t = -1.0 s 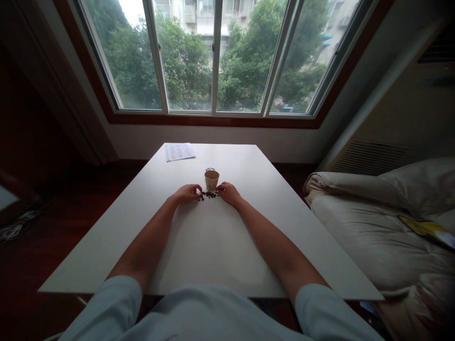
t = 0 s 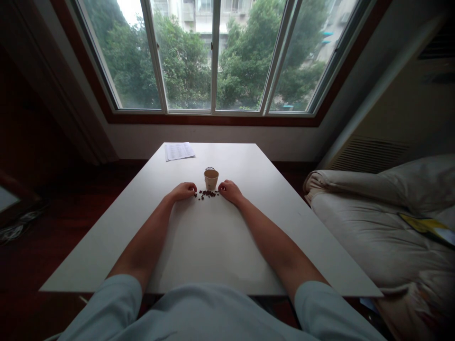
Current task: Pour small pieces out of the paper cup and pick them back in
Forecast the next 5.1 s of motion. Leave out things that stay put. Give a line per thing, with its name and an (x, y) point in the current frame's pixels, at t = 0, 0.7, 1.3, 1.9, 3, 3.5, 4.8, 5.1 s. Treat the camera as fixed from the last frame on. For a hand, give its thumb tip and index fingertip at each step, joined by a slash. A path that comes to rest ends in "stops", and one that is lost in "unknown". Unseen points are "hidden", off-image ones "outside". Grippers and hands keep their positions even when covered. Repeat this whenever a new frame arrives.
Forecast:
small dark bean: hidden hidden hidden hidden hidden (198, 190) (203, 178) (205, 174)
left hand: (194, 192)/(196, 192) (198, 194)/(199, 193) (197, 193)/(201, 193) (199, 197)/(202, 194) (197, 193)/(201, 192) (197, 191)/(200, 191) (203, 179)/(204, 178) (205, 174)/(206, 173)

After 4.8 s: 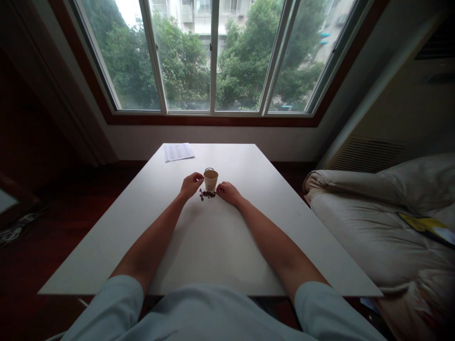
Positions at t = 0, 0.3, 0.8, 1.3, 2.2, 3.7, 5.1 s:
small dark bean: hidden hidden hidden hidden (218, 190) (215, 171) hidden
right hand: (219, 192)/(218, 192) (219, 192)/(218, 192) (219, 191)/(217, 193) (221, 189)/(219, 191) (220, 190)/(218, 191) (215, 170)/(216, 172) (220, 170)/(218, 168)

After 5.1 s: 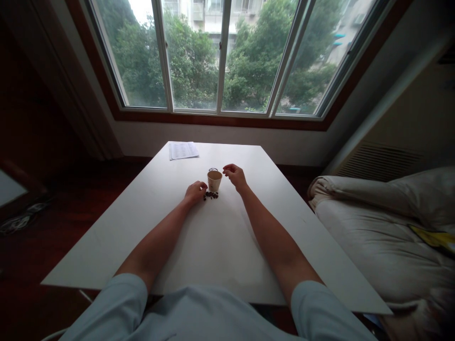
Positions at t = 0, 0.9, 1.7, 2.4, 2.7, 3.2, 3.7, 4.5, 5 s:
small dark bean: hidden hidden (218, 191) (226, 178) (225, 174) hidden hidden hidden hidden
left hand: (206, 189)/(207, 189) (203, 192)/(208, 190) (203, 190)/(207, 189) (205, 188)/(206, 189) (205, 188)/(206, 189) (204, 186)/(205, 186) (201, 181)/(204, 178) (206, 181)/(210, 173) (204, 189)/(204, 189)
right hand: (226, 172)/(224, 169) (222, 193)/(218, 192) (220, 192)/(218, 193) (227, 178)/(227, 179) (225, 174)/(226, 175) (227, 174)/(225, 173) (230, 182)/(229, 181) (227, 185)/(224, 184) (219, 198)/(219, 195)

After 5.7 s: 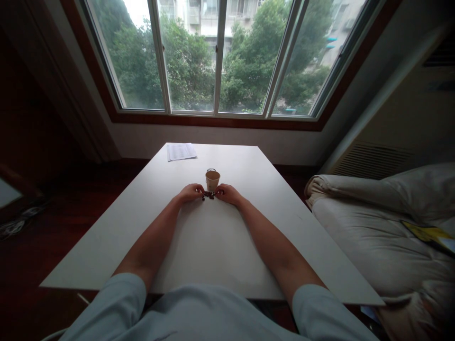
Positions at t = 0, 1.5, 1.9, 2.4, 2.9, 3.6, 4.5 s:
small dark bean: hidden (218, 194) (218, 194) (218, 194) (219, 193) (222, 181) (221, 176)
small dark bean: (215, 193) (221, 173) hidden hidden hidden hidden hidden
left hand: (203, 195)/(204, 194) (202, 193)/(203, 192) (201, 192)/(202, 192) (200, 191)/(200, 191) (199, 189)/(200, 189) (199, 188)/(200, 188) (199, 187)/(201, 185)
right hand: (219, 196)/(216, 194) (226, 175)/(224, 173) (222, 174)/(220, 172) (224, 189)/(221, 189) (222, 193)/(219, 193) (224, 179)/(225, 178) (225, 175)/(223, 175)

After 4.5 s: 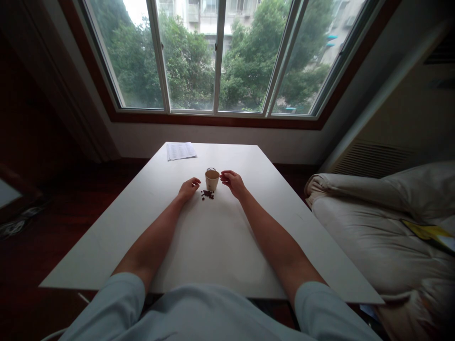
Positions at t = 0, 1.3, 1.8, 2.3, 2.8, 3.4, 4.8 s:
small dark bean: hidden hidden hidden hidden (214, 192) (221, 184) (219, 171)
left hand: (199, 186)/(201, 184) (207, 175)/(208, 172) (200, 182)/(203, 181) (200, 190)/(203, 189) (201, 191)/(203, 191) (201, 188)/(202, 188) (202, 174)/(204, 172)
right hand: (224, 175)/(223, 174) (224, 181)/(224, 181) (221, 189)/(218, 189) (218, 193)/(214, 192) (218, 194)/(214, 193) (224, 184)/(222, 183) (223, 172)/(221, 171)

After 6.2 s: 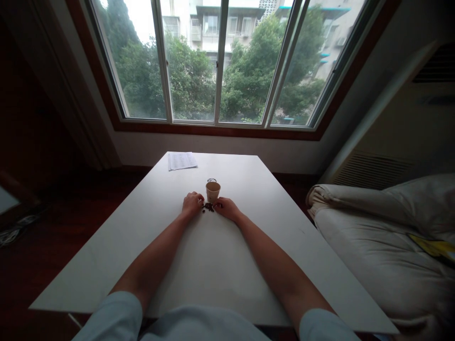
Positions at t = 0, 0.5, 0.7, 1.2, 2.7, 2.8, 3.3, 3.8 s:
small dark bean: (215, 206) (216, 201) (216, 200) (218, 199) (218, 200) (219, 198) (225, 193) (223, 186)
left hand: (202, 201)/(203, 201) (201, 199)/(201, 199) (201, 197)/(202, 197) (200, 195)/(202, 192) (203, 192)/(206, 184) (202, 192)/(204, 186) (203, 200)/(204, 202) (204, 204)/(205, 201)
right hand: (217, 207)/(214, 207) (219, 203)/(217, 201) (220, 202)/(217, 201) (222, 202)/(217, 201) (221, 200)/(217, 200) (223, 198)/(219, 197) (228, 192)/(227, 190) (226, 189)/(224, 185)

